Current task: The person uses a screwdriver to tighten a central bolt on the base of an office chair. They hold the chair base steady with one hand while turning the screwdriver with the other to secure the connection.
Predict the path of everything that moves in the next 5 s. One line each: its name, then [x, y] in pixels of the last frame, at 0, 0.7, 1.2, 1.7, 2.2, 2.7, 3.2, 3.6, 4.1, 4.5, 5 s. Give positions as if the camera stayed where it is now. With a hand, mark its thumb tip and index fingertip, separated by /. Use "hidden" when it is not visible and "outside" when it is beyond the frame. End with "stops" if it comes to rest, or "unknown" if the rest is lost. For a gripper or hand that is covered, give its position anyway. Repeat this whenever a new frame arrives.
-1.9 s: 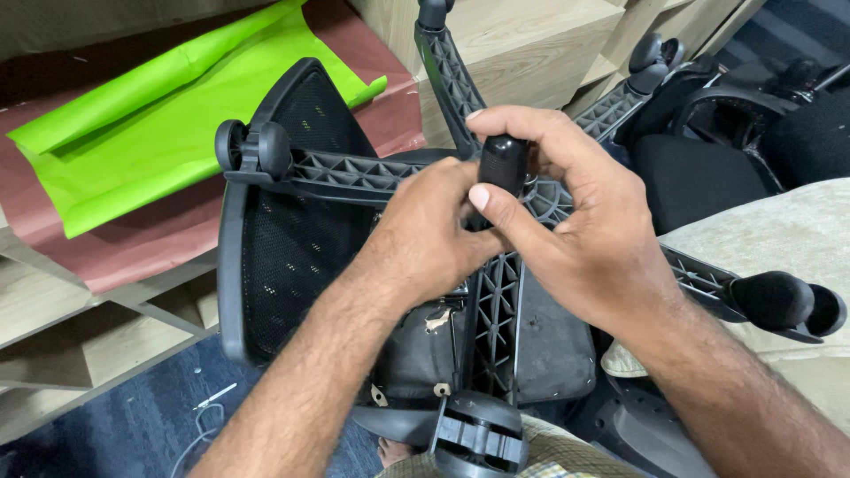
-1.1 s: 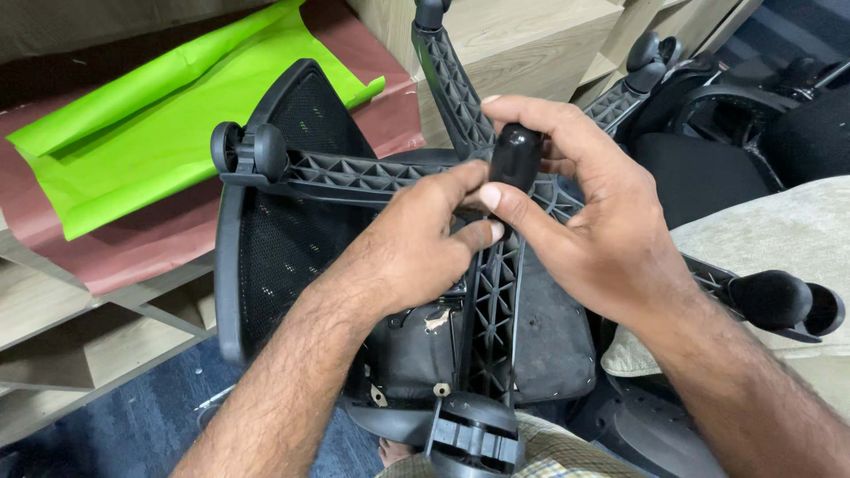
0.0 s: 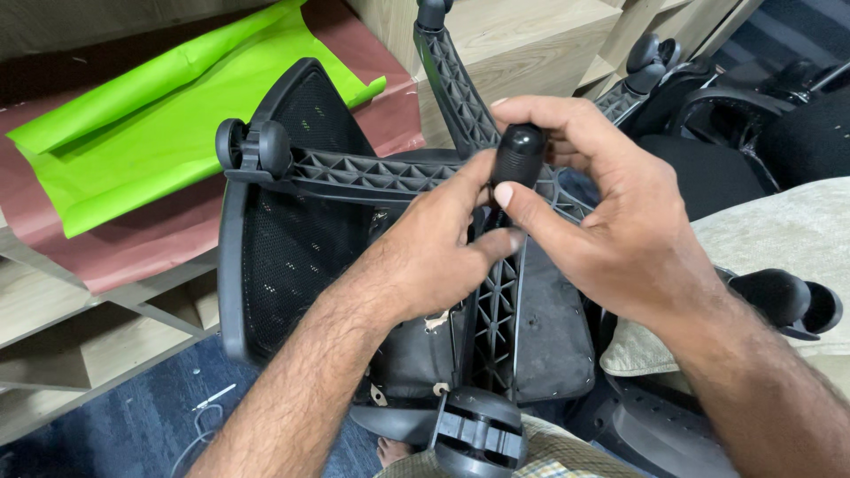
black-handled screwdriver: [517, 162] [523, 179] [509, 171] [509, 160] [518, 158] [549, 138] [530, 176] [539, 174] [546, 186] [570, 188] [612, 180]
left hand: [527, 237]/[521, 153] [509, 239]/[495, 166] [501, 241]/[477, 204] [505, 234]/[479, 204] [512, 224]/[513, 185] [541, 216]/[543, 166] [540, 240]/[523, 195] [541, 234]/[524, 197] [530, 240]/[535, 193] [549, 247]/[520, 211] [512, 315]/[471, 249]
right hand: [506, 194]/[505, 113] [492, 210]/[492, 123] [492, 214]/[490, 117] [503, 198]/[500, 108] [505, 190]/[508, 101] [530, 176]/[541, 77] [513, 203]/[516, 136] [517, 203]/[522, 132] [531, 211]/[534, 148] [536, 214]/[540, 152] [578, 198]/[593, 157]

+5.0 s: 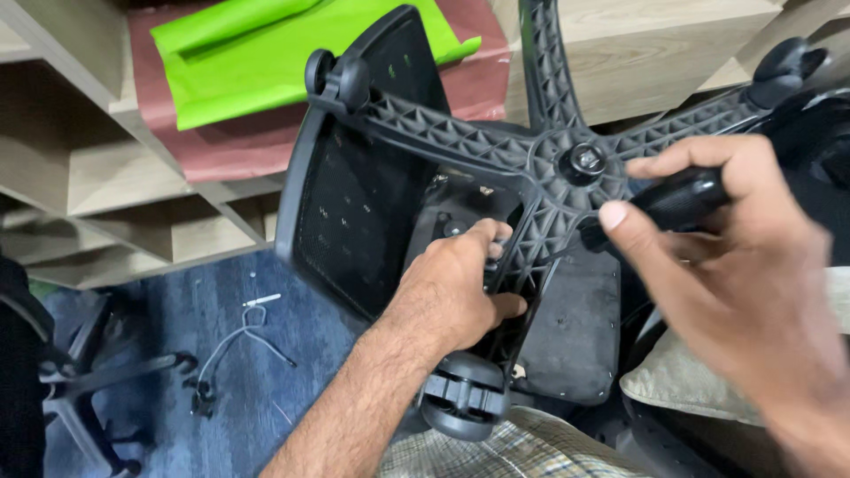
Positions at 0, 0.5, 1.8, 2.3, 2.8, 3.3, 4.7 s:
black-handled screwdriver: [664, 206] [660, 254] [550, 182] [530, 200] [541, 192] [534, 179] [586, 186]
left hand: [518, 312]/[501, 236] [483, 321]/[496, 216] [463, 315]/[482, 219] [457, 329]/[479, 219] [456, 327]/[482, 217] [460, 326]/[475, 210] [471, 332]/[449, 240]
right hand: [619, 215]/[651, 174] [640, 269]/[644, 239] [526, 209]/[509, 152] [514, 226]/[495, 168] [515, 217]/[521, 193] [511, 205]/[504, 160] [562, 198]/[607, 163]

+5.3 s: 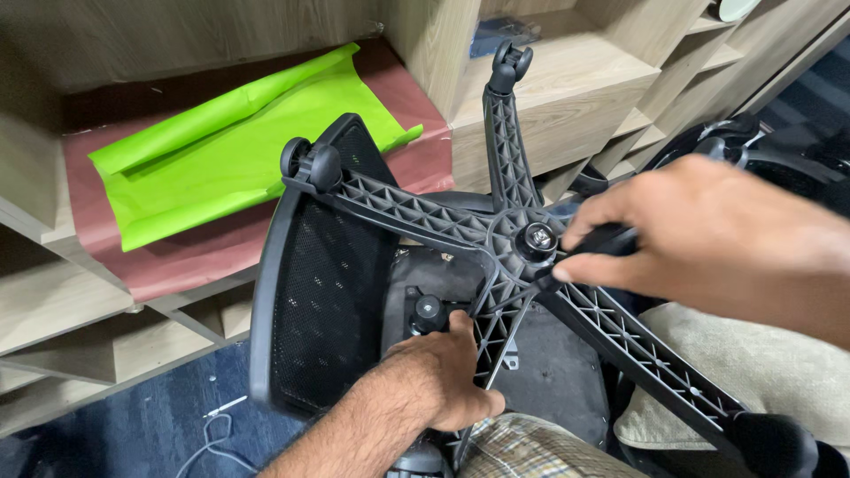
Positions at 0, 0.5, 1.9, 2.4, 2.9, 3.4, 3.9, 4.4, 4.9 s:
black-handled screwdriver: [598, 250] [631, 248] [577, 268] [571, 279] [596, 270] [599, 273] [612, 267] [604, 243] [613, 247]
left hand: [490, 401]/[450, 319] [490, 400]/[451, 318] [493, 398]/[451, 318] [491, 398]/[451, 316] [499, 399]/[449, 320] [511, 396]/[454, 325] [518, 399]/[458, 329] [525, 396]/[460, 321] [527, 394]/[461, 324]
right hand: [569, 277]/[587, 249] [612, 275]/[632, 248] [569, 278]/[557, 237] [571, 310]/[531, 273] [581, 290]/[576, 242] [593, 276]/[591, 251] [598, 302]/[560, 232] [584, 261]/[580, 201] [611, 264]/[598, 234]

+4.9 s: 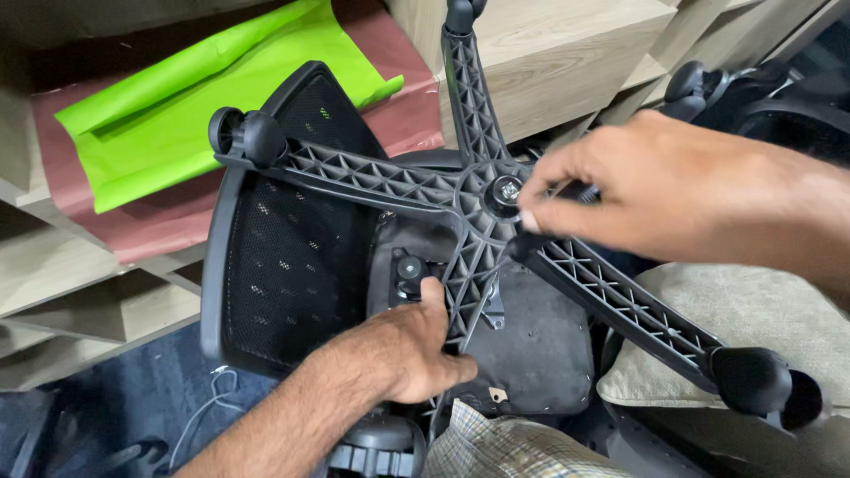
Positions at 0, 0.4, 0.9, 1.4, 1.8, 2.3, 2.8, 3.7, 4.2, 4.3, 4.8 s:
black-handled screwdriver: [558, 212] [565, 222] [556, 224] [564, 231] [561, 218] [559, 215] [569, 203] [554, 208] [557, 211] [562, 214] [551, 215]
left hand: [466, 361]/[414, 291] [464, 375]/[416, 287] [456, 380]/[403, 299] [461, 369]/[404, 285] stops
right hand: [549, 230]/[547, 199] [520, 231]/[507, 211] [515, 257]/[494, 190] [539, 240]/[546, 210] [536, 234]/[545, 196] [535, 232]/[527, 195] [530, 232]/[526, 196] [528, 232]/[518, 199] [556, 238]/[537, 194] [558, 231]/[563, 209] [531, 238]/[508, 209]

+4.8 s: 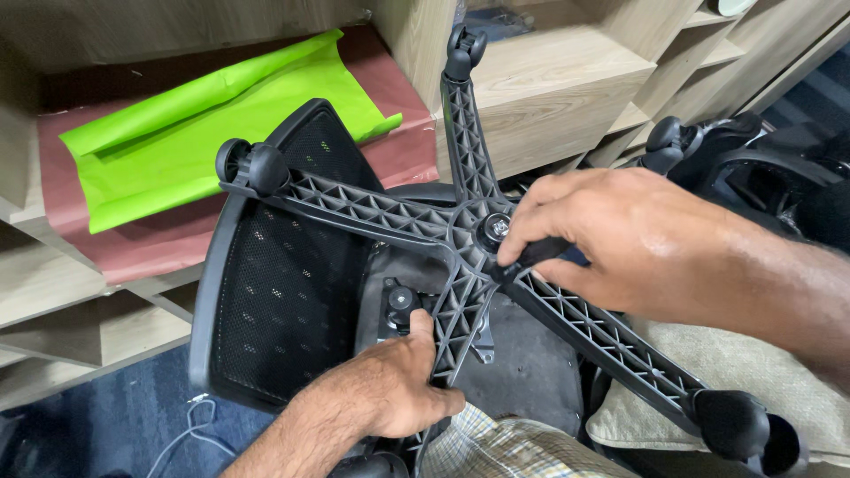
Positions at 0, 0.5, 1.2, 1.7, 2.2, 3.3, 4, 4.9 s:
black-handled screwdriver: [538, 254] [536, 253] [530, 246] [539, 251] [525, 246] [526, 241] [542, 256] [559, 223]
left hand: [455, 397]/[403, 312] [456, 395]/[404, 315] [461, 396]/[412, 317] [460, 396]/[411, 319] [456, 395]/[409, 318] [455, 395]/[408, 314] [460, 396]/[409, 315] [455, 398]/[408, 334]
right hand: [518, 275]/[498, 246] [521, 273]/[512, 234] [491, 290]/[472, 215] [539, 271]/[539, 248] [505, 267]/[482, 220] [494, 276]/[475, 197] [517, 282]/[511, 212] [540, 247]/[548, 224]

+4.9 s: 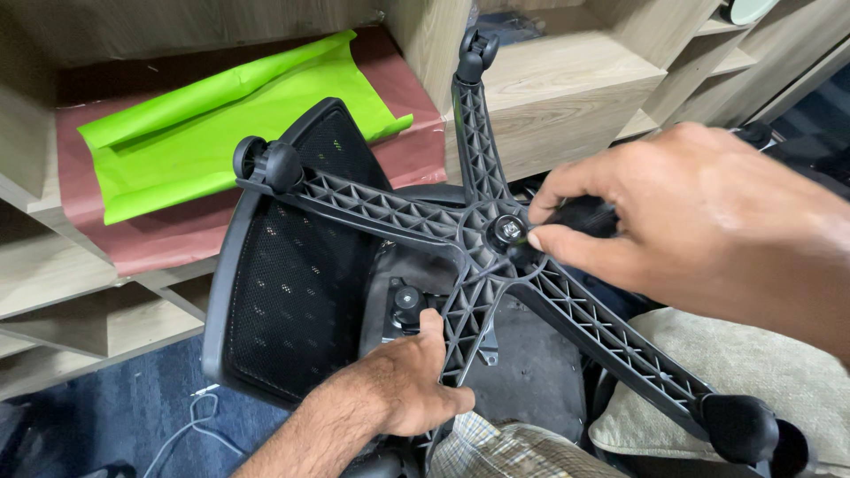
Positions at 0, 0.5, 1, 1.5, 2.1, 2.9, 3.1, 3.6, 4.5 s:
black-handled screwdriver: [571, 223] [536, 239] [531, 249] [522, 248] [536, 248] [540, 248] [535, 231] [542, 252] [534, 237]
left hand: [462, 395]/[415, 331] [467, 396]/[417, 313] [465, 396]/[413, 317] [467, 392]/[415, 312] [467, 393]/[414, 315] [466, 392]/[413, 314] [466, 394]/[415, 317] stops
right hand: [552, 246]/[560, 224] [522, 271]/[509, 223] [520, 263]/[509, 239] [513, 285]/[482, 223] [523, 264]/[519, 223] [513, 267]/[490, 223] [520, 245]/[510, 204] [534, 274]/[537, 237] [524, 266]/[496, 222]

